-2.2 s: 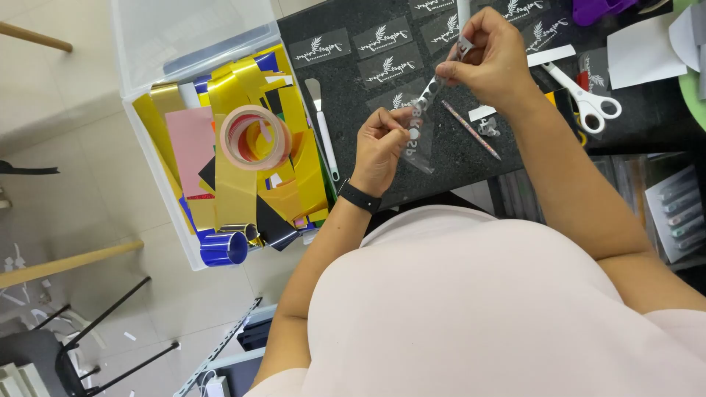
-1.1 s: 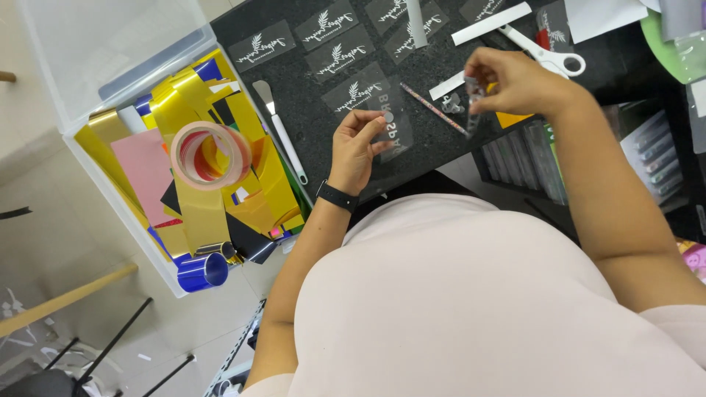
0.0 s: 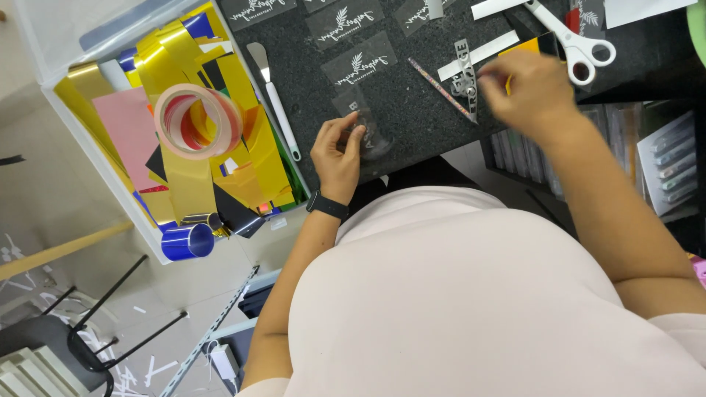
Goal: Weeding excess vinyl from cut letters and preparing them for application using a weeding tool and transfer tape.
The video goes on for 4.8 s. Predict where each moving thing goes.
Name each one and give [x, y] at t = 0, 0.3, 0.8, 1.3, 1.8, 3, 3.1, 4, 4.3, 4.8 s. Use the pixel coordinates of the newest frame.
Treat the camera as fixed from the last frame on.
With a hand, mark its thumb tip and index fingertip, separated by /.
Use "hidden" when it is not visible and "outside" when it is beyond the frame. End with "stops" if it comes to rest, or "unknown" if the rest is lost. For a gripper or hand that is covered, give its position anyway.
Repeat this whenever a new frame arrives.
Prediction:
pink patterned weeding pen: [442, 90] [433, 83] [455, 75] [403, 117] [398, 122] [394, 126] [395, 125] [394, 130] [388, 139] [387, 140]
left hand: [359, 127]/[357, 114] [360, 138]/[343, 119] [362, 143]/[342, 128] [353, 140]/[342, 132] [352, 139]/[343, 126] stops
right hand: [481, 81]/[480, 77] [437, 100]/[454, 87] [456, 72]/[456, 64] [364, 116]/[368, 115] [364, 121]/[371, 128] [360, 123]/[368, 128] [361, 123]/[368, 128] [359, 125]/[367, 131] [355, 129]/[365, 134] [355, 130]/[364, 136]

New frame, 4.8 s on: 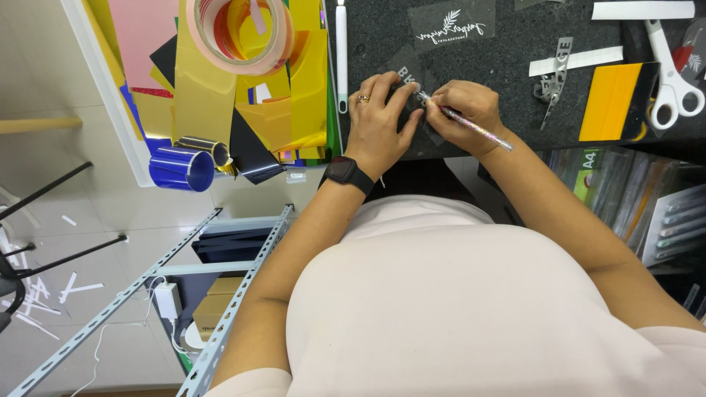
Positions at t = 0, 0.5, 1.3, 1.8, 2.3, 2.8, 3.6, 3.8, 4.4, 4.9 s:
clear sheet with BROSPACE lettering: [421, 98] [421, 98] [421, 98] [421, 98] [421, 98] [421, 98] [421, 98] [421, 98] [423, 112] [510, 160]
pink patterned weeding pen: [467, 121] [468, 119] [467, 120] [467, 120] [466, 118] [467, 116] [467, 111] [469, 109] [501, 78] [588, 106]
left hand: [418, 111]/[415, 88] [418, 111]/[415, 88] [418, 111]/[414, 86] [418, 111]/[414, 86] [418, 111]/[414, 86] [418, 111]/[415, 88] [418, 110]/[416, 80] [418, 109]/[418, 78] [413, 120]/[430, 74] [504, 154]/[515, 78]
right hand: [428, 98]/[437, 108] [431, 95]/[435, 104] [429, 98]/[436, 108] [430, 96]/[435, 107] [429, 95]/[436, 103] [428, 94]/[435, 101] [429, 90]/[434, 93] [430, 88]/[436, 91] [452, 68]/[459, 76] [519, 90]/[545, 73]

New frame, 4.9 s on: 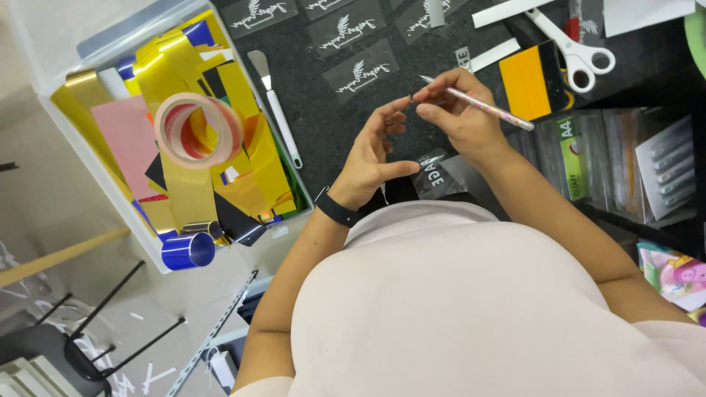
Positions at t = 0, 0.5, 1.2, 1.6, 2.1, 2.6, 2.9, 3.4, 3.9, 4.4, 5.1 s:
clear sheet with BROSPACE lettering: [428, 168] [427, 134] [419, 133] [383, 113] [375, 135] stops
pink patterned weeding pen: [478, 104] [544, 78] [523, 81] [481, 106] [458, 105] [428, 103] [422, 114] stops
left hand: [419, 165]/[406, 102] [414, 131]/[401, 87] [403, 133]/[385, 102] [359, 112]/[338, 89] [377, 146]/[374, 149] [376, 145]/[373, 153] [377, 144]/[356, 130] stops
right hand: [419, 109]/[432, 90] [486, 82]/[498, 74] [504, 60]/[493, 64] [452, 88]/[442, 92] [423, 93]/[413, 93] [384, 113]/[384, 110] [378, 123]/[381, 123] [379, 125]/[384, 126] stops

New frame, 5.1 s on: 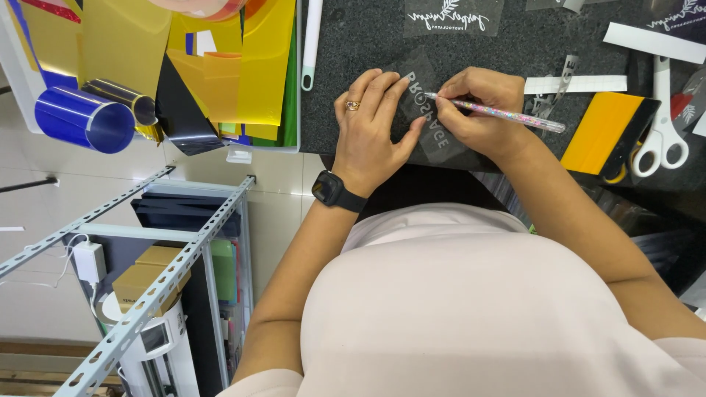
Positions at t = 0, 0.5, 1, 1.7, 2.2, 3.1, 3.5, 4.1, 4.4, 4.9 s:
pink patterned weeding pen: [495, 111] [498, 109] [499, 112] [495, 110] [489, 122] [467, 145] stops
right hand: [437, 95]/[444, 100] [438, 94]/[444, 99] [440, 94]/[438, 88] [437, 101]/[429, 101] [436, 102]/[428, 104] [427, 105]/[428, 112] stops

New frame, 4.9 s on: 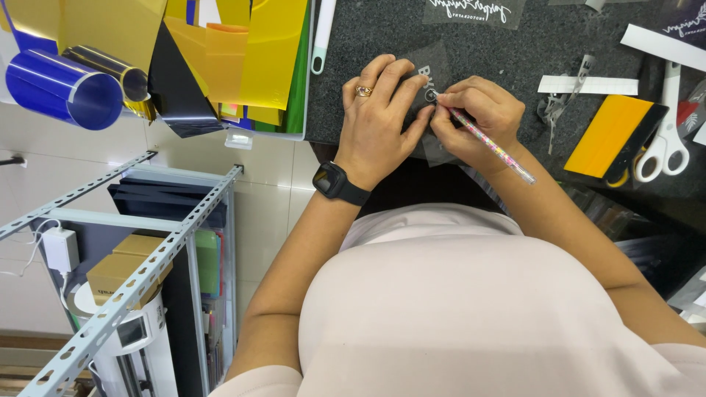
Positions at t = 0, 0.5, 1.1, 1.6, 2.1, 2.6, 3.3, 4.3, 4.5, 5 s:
pink patterned weeding pen: [484, 138] [484, 138] [485, 137] [486, 138] [486, 137] [487, 137] [489, 137] [511, 118] [505, 126] [504, 123]
right hand: [444, 98]/[442, 104] [444, 98]/[444, 104] [445, 98]/[442, 104] [445, 98]/[442, 105] [446, 97]/[442, 104] [446, 98]/[442, 103] [445, 98]/[442, 103] [455, 89]/[453, 90] [453, 94]/[446, 92] [450, 94]/[446, 99]

